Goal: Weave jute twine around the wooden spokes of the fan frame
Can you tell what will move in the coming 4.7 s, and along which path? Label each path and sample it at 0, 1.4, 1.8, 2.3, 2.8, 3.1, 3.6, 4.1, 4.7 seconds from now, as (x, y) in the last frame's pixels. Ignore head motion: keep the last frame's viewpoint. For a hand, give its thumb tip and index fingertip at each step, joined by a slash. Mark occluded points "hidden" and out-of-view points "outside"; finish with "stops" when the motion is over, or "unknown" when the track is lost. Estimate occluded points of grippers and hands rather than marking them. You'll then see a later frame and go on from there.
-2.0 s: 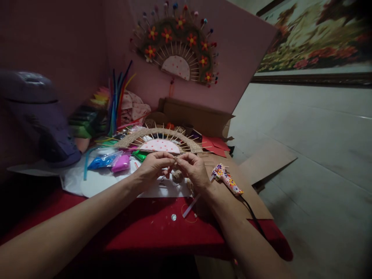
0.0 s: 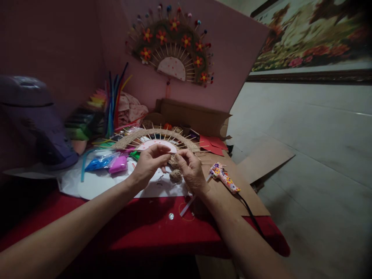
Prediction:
jute twine strands: (173, 156) (170, 158) (174, 159) (172, 160) (171, 161) (171, 161) (181, 155) (176, 155) (171, 159)
left hand: (173, 156)/(171, 154) (168, 153)/(165, 157) (175, 159)/(172, 159) (174, 161)/(171, 162) (167, 165)/(171, 163) (164, 165)/(170, 163) (166, 157)/(167, 153) (172, 157)/(171, 160) (169, 160)/(171, 163)
right hand: (177, 156)/(176, 158) (174, 160)/(173, 162) (174, 160)/(173, 163) (173, 162)/(172, 166) (173, 162)/(173, 167) (175, 161)/(175, 165) (185, 154)/(185, 159) (181, 156)/(181, 160) (175, 160)/(173, 162)

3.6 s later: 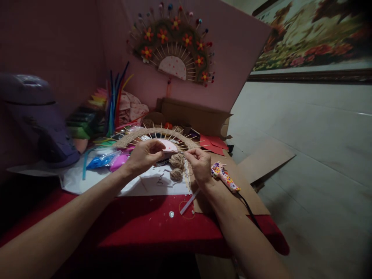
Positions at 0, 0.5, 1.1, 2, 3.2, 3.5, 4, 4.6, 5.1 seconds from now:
jute twine strands: (181, 153) (177, 153) (171, 157) stops
left hand: (167, 156)/(168, 152) (172, 156)/(172, 159) (169, 159)/(171, 161) (170, 159)/(172, 161) (169, 157)/(171, 159) (169, 158)/(171, 159) (169, 159)/(171, 160) (170, 158)/(174, 158) (171, 158)/(172, 161)
right hand: (185, 153)/(185, 158) (182, 155)/(182, 158) (175, 158)/(173, 161) (174, 157)/(175, 162) (175, 157)/(177, 162) (173, 158)/(173, 161) stops

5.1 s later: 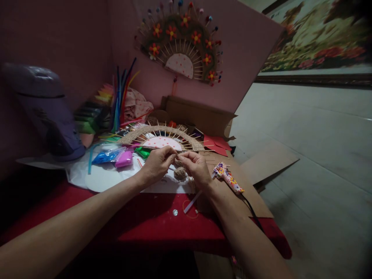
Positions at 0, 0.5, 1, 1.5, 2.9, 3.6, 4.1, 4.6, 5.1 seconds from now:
right hand: (178, 156)/(178, 159) (178, 156)/(179, 159) (180, 153)/(177, 158) (180, 152)/(179, 163) (180, 153)/(179, 160) (184, 149)/(181, 158) (177, 156)/(179, 162) (181, 153)/(183, 160) (180, 154)/(183, 159)

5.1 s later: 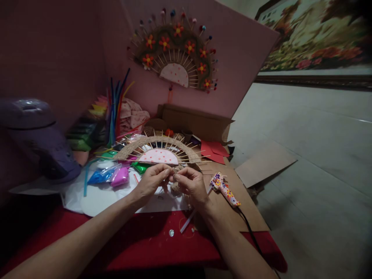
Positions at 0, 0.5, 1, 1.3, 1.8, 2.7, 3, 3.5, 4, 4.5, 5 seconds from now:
left hand: (172, 170)/(173, 175) (172, 172)/(172, 170) (172, 173)/(174, 174) (172, 171)/(171, 177) (173, 172)/(171, 177) (176, 174)/(174, 172) (175, 174)/(174, 175) (176, 172)/(173, 177) (177, 175)/(174, 177) stops

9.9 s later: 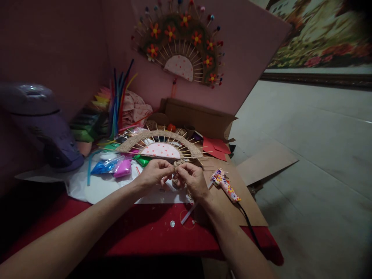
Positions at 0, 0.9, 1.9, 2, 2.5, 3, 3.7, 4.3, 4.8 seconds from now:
left hand: (178, 170)/(172, 175) (177, 169)/(173, 171) (179, 173)/(174, 177) (179, 174)/(174, 178) (178, 174)/(173, 177) (177, 175)/(174, 178) (178, 179)/(175, 181) stops
right hand: (177, 168)/(176, 174) (176, 171)/(178, 173) (177, 174)/(180, 176) (177, 175)/(180, 176) (176, 174)/(177, 176) (177, 175)/(177, 177) (178, 178)/(179, 179) (178, 176)/(180, 176) (177, 175)/(179, 176)

